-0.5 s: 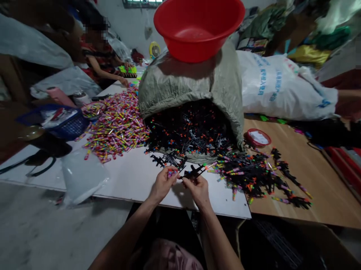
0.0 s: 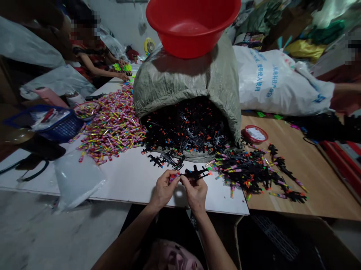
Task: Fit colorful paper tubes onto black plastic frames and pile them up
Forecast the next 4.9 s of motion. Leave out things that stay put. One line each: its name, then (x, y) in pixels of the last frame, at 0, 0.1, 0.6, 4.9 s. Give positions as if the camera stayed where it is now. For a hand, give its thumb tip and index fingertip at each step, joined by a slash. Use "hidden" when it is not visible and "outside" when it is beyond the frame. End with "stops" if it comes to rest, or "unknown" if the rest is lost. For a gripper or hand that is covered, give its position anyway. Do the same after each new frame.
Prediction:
black plastic frame: (196, 174) (195, 174) (201, 167) hidden
handful of colorful paper tubes: (174, 177) (173, 178) (178, 187) hidden
left hand: (180, 176)/(179, 174) (180, 176)/(180, 175) (181, 183)/(183, 178) unknown
right hand: (182, 176)/(183, 176) (182, 176)/(183, 178) (196, 173)/(201, 177) unknown

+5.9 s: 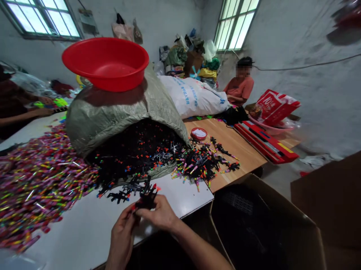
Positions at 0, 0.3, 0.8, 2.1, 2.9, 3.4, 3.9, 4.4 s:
black plastic frame: (147, 200) (159, 196) (156, 196) (154, 197) (150, 201) (150, 201) (150, 202) (155, 183)
handful of colorful paper tubes: hidden hidden hidden hidden (25, 235) (46, 232) (66, 214) (120, 204)
left hand: (137, 208)/(137, 204) (138, 204)/(140, 198) (138, 206)/(141, 199) (73, 191)/(75, 185) (34, 225)/(37, 221) (52, 232)/(52, 232) (69, 214)/(74, 209) (123, 198)/(126, 196)
right hand: (133, 216)/(133, 219) (142, 205)/(144, 204) (141, 203)/(142, 202) (158, 196)/(152, 190) (155, 196)/(153, 197) (154, 197)/(153, 194) (159, 195)/(154, 197) (151, 192)/(151, 194)

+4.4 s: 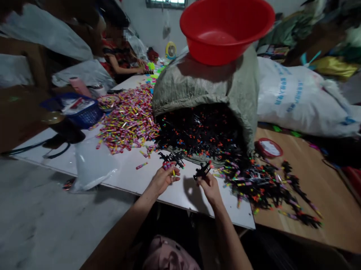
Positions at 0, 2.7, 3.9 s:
right hand: (196, 177)/(194, 178) (223, 184)/(232, 168) (172, 168)/(172, 164)

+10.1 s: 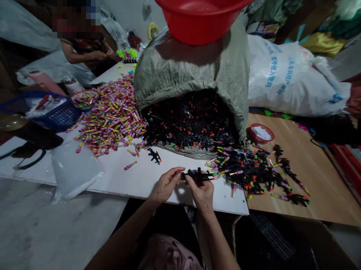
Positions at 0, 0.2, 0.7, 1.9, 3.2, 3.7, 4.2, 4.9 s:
black plastic frame: (198, 176) (197, 180) (208, 183) hidden hidden hidden hidden hidden
black plastic frame: (155, 156) (155, 156) (155, 156) (165, 164) (168, 177) (182, 179) (199, 181) (193, 180)
handful of colorful paper tubes: (178, 173) (179, 178) (182, 179) hidden hidden hidden hidden hidden
handful of colorful paper tubes: hidden hidden hidden (119, 148) (145, 171) hidden hidden (168, 178)
left hand: (180, 175)/(183, 170) (183, 180)/(186, 174) (180, 182)/(184, 175) (120, 155)/(125, 155) (149, 175)/(148, 169) unknown
right hand: (184, 175)/(185, 174) (185, 177)/(186, 177) (188, 180)/(189, 186) (166, 173)/(163, 168) (170, 176)/(162, 172) unknown

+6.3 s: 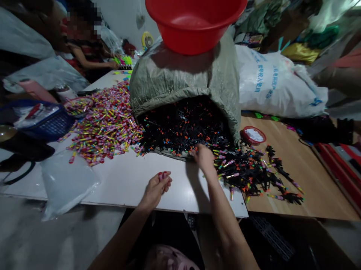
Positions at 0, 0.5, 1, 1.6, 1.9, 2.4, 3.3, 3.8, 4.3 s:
black plastic frame: (192, 155) (180, 161) (176, 176) (187, 178) (189, 180) (230, 160) hidden hidden hidden
black plastic frame: hidden hidden hidden hidden hidden hidden (179, 150) (182, 160) (186, 175)
handful of colorful paper tubes: (163, 176) (167, 166) (163, 173) (166, 178) (169, 182) (166, 182) (164, 177) (167, 172) hidden
left hand: (170, 175)/(168, 173) (173, 163)/(172, 164) (172, 171)/(168, 173) (171, 176)/(174, 171) (173, 181)/(177, 174) (172, 182)/(171, 172) (169, 173)/(168, 170) (171, 172)/(169, 174) (166, 180)/(168, 180)
right hand: (197, 151)/(197, 150) (184, 162)/(183, 157) (179, 178)/(174, 173) (176, 178)/(176, 177) (177, 179)/(178, 179) (209, 164)/(209, 164) (184, 149)/(179, 145) unknown

